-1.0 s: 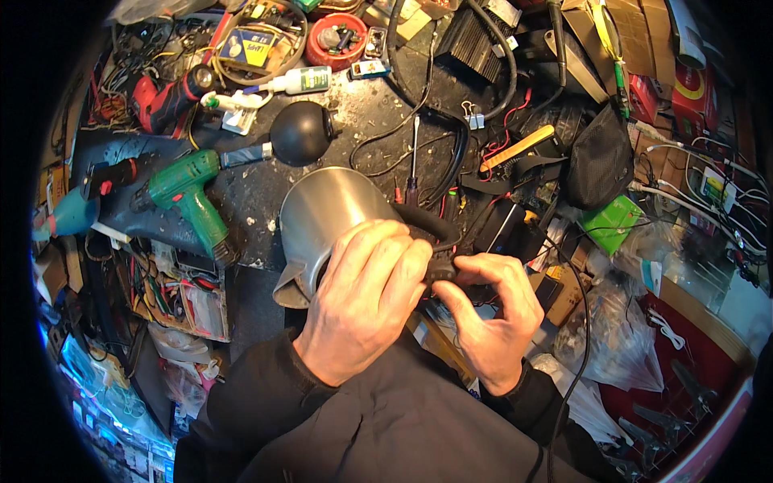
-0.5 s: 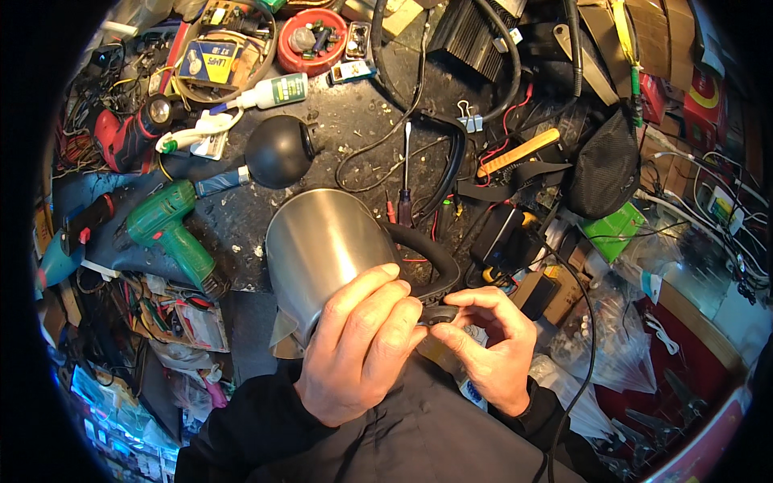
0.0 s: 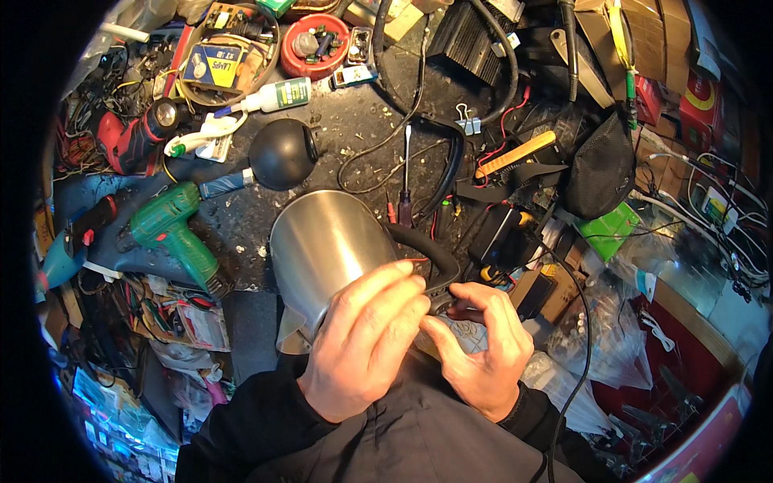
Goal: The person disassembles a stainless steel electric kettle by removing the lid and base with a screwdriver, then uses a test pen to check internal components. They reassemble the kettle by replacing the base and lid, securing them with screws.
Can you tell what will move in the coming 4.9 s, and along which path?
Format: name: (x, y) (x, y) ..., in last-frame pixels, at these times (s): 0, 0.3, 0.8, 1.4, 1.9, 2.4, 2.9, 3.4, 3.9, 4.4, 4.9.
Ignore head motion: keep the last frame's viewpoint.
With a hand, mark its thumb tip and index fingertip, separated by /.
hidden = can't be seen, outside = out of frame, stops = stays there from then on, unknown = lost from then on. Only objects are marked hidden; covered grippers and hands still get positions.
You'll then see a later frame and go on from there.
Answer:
stainless steel electric kettle: (341, 260) (334, 266) (330, 265) (333, 263) (354, 272) (374, 286) (378, 291) (374, 284) (375, 283) (372, 286) (364, 288)
black and green screwdriver: (443, 217) (443, 217) (443, 217) (443, 217) (443, 217) (446, 220) (620, 400) (636, 410) (647, 420) (642, 447) (656, 469)
left hand: (410, 321)/(416, 297) (409, 321)/(420, 289) (406, 318)/(424, 289) (407, 317)/(421, 286) (401, 311)/(411, 277) (393, 306)/(412, 283) (397, 308)/(413, 269) (393, 299)/(405, 274) (393, 299)/(405, 275) (403, 299)/(407, 274) (395, 297)/(404, 268)
right hand: (422, 317)/(457, 288) (420, 313)/(459, 279) (432, 305)/(459, 266) (463, 311)/(452, 275) (469, 275)/(466, 262) (424, 222)/(443, 209) (584, 386)/(659, 365) (556, 368)/(656, 386) (546, 378)/(653, 394) (542, 426)/(641, 416) (593, 439)/(657, 421)

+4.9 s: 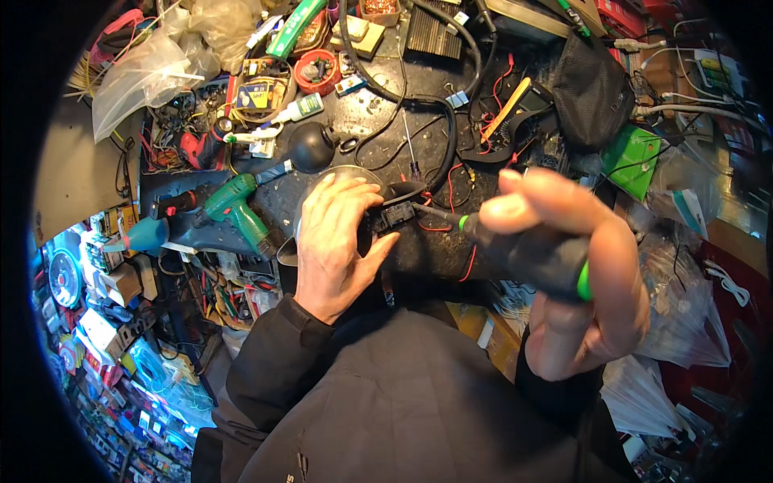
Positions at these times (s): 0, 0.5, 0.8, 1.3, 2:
stainless steel electric kettle: (345, 213) (361, 227) (361, 227) hidden hidden
black and green screwdriver: (510, 245) (622, 396) (575, 371) (548, 306) (556, 318)
left hand: (390, 236)/(380, 198) (396, 244)/(405, 182) (460, 267)/(481, 208) (456, 240)/(459, 164) (468, 261)/(468, 175)
right hand: (539, 335)/(593, 219) (542, 329)/(565, 225) (526, 328)/(531, 222) (486, 315)/(511, 199) (483, 314)/(554, 159)

